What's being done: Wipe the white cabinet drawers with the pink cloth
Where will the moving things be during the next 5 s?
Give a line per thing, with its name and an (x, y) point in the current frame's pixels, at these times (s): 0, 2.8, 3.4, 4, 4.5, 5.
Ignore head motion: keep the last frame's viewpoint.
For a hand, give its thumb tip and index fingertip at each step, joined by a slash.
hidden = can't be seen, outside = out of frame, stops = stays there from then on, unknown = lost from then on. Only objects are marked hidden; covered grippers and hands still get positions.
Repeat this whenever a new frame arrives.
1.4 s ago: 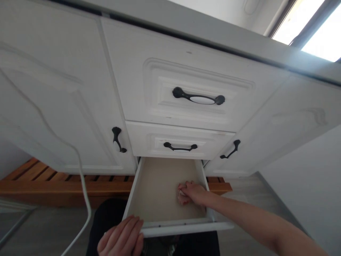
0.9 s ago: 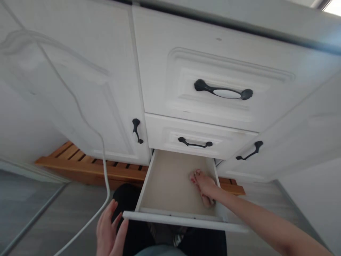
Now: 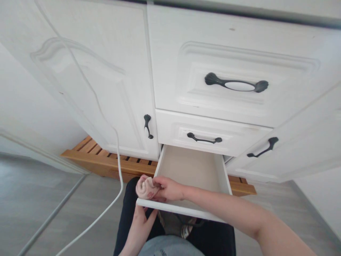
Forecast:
pink cloth: (147, 188) hidden hidden (161, 154) (190, 160) (212, 174)
white drawer with black handle: (191, 183) (194, 186) (194, 162) stops
left hand: (154, 207)/(147, 196) (178, 214)/(198, 203) (188, 176)/(198, 162) (144, 198)/(149, 184) (138, 196)/(136, 186) (140, 194)/(137, 185)

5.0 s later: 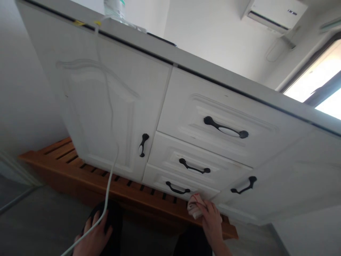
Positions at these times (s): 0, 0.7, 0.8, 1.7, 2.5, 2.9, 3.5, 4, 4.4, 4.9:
pink cloth: (196, 206) (145, 177) (148, 182) (168, 182) (143, 183) (180, 201) (203, 200) (183, 213) (168, 254) (162, 236)
right hand: (208, 211)/(197, 201) (141, 182)/(138, 179) (147, 186)/(143, 183) (172, 188)/(166, 179) (137, 189)/(136, 186) (179, 203)/(175, 203) (204, 199)/(201, 196) (190, 220)/(184, 214) outside/(165, 250) (175, 246)/(173, 233)

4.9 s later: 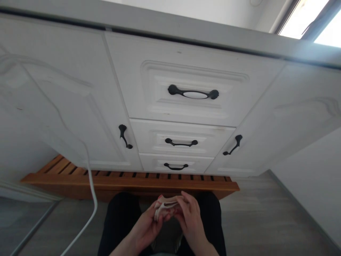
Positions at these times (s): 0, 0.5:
right hand: (180, 211)/(175, 202) (171, 213)/(168, 210)

